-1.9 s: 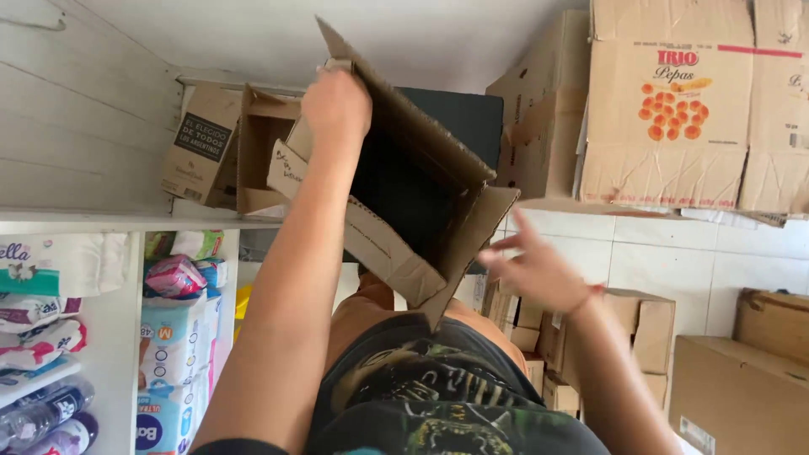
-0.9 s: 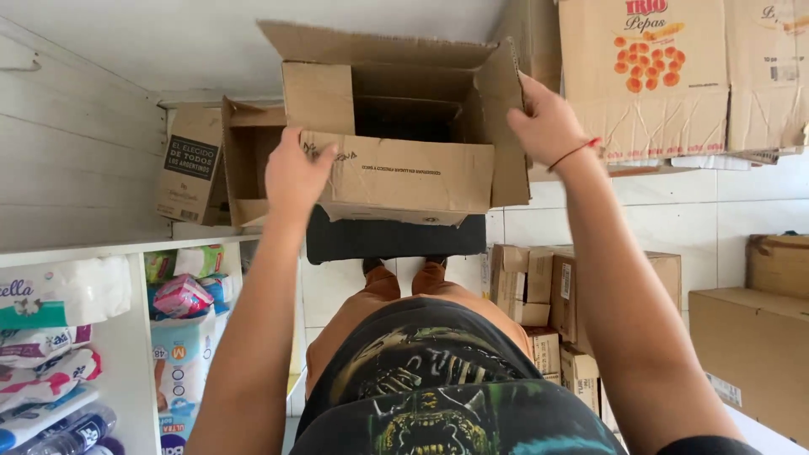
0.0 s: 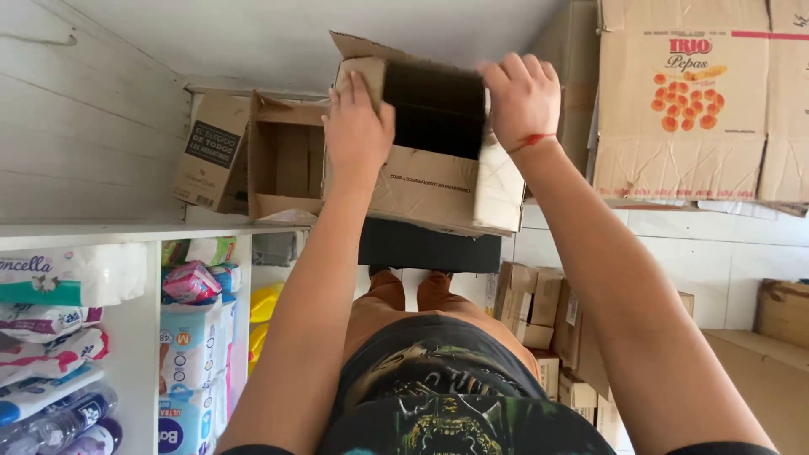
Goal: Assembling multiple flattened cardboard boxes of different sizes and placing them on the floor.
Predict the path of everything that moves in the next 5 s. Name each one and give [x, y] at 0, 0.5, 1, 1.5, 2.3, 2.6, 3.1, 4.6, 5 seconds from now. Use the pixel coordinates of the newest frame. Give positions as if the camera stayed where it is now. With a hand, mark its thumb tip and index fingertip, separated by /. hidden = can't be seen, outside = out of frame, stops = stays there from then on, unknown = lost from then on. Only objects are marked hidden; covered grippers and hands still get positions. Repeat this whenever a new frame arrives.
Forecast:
brown cardboard box with printed flaps: [426, 142] [439, 138] [432, 139] [430, 141] [441, 143] [451, 109] [426, 140] [442, 153] [423, 164]
left hand: [382, 102]/[354, 72] [344, 94]/[338, 75] [370, 110]/[345, 81] [377, 111]/[346, 82] [357, 110]/[346, 117] [273, 110]/[312, 100] [362, 187]/[327, 160] [354, 194]/[351, 175] [391, 206]/[395, 201]
right hand: [512, 82]/[480, 72] [489, 122]/[476, 118] [400, 152]/[368, 110] [381, 124]/[385, 114] [518, 147]/[529, 147] [565, 179]/[567, 145] [507, 204]/[521, 171] [481, 197]/[529, 166] [470, 192]/[504, 157]

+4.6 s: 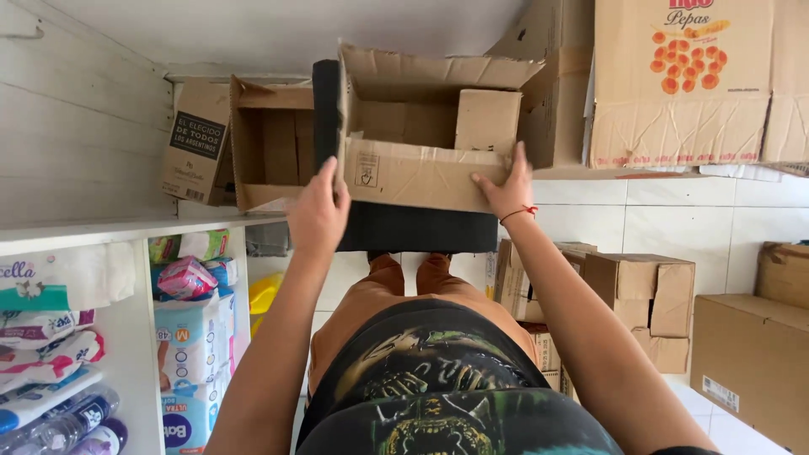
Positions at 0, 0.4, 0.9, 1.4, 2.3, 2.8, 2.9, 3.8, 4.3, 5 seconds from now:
brown cardboard box with printed flaps: [430, 133] [412, 145] [419, 153] [411, 145] [419, 154] [423, 153] [421, 157] [426, 157] [418, 165] [524, 267]
left hand: [340, 181]/[335, 161] [380, 192]/[384, 186] [444, 97]/[467, 60] [426, 111]/[453, 104] [342, 161]/[308, 128] [339, 159]/[342, 114] [333, 158]/[333, 98] [333, 140]/[328, 125] [364, 158]/[334, 143] [496, 204]/[486, 189]
right hand: [473, 177]/[522, 141] [462, 171]/[495, 133] [452, 135]/[480, 95] [525, 124]/[528, 99] [399, 155]/[405, 117] [365, 158]/[357, 118] [370, 132]/[358, 102] [352, 161]/[353, 128] [483, 177]/[500, 168] [569, 335]/[562, 328]

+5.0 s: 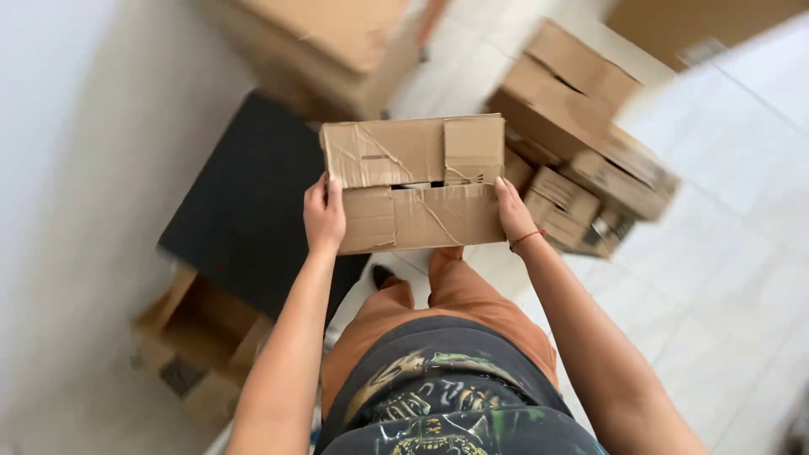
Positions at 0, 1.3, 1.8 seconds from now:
brown cardboard box with printed flaps: [415, 183] [711, 184] [676, 160]
left hand: [335, 178]/[327, 174] [682, 158]/[658, 134] [682, 165]/[672, 137]
right hand: [500, 181]/[499, 179] [761, 213]/[749, 229] [686, 193]/[700, 193]

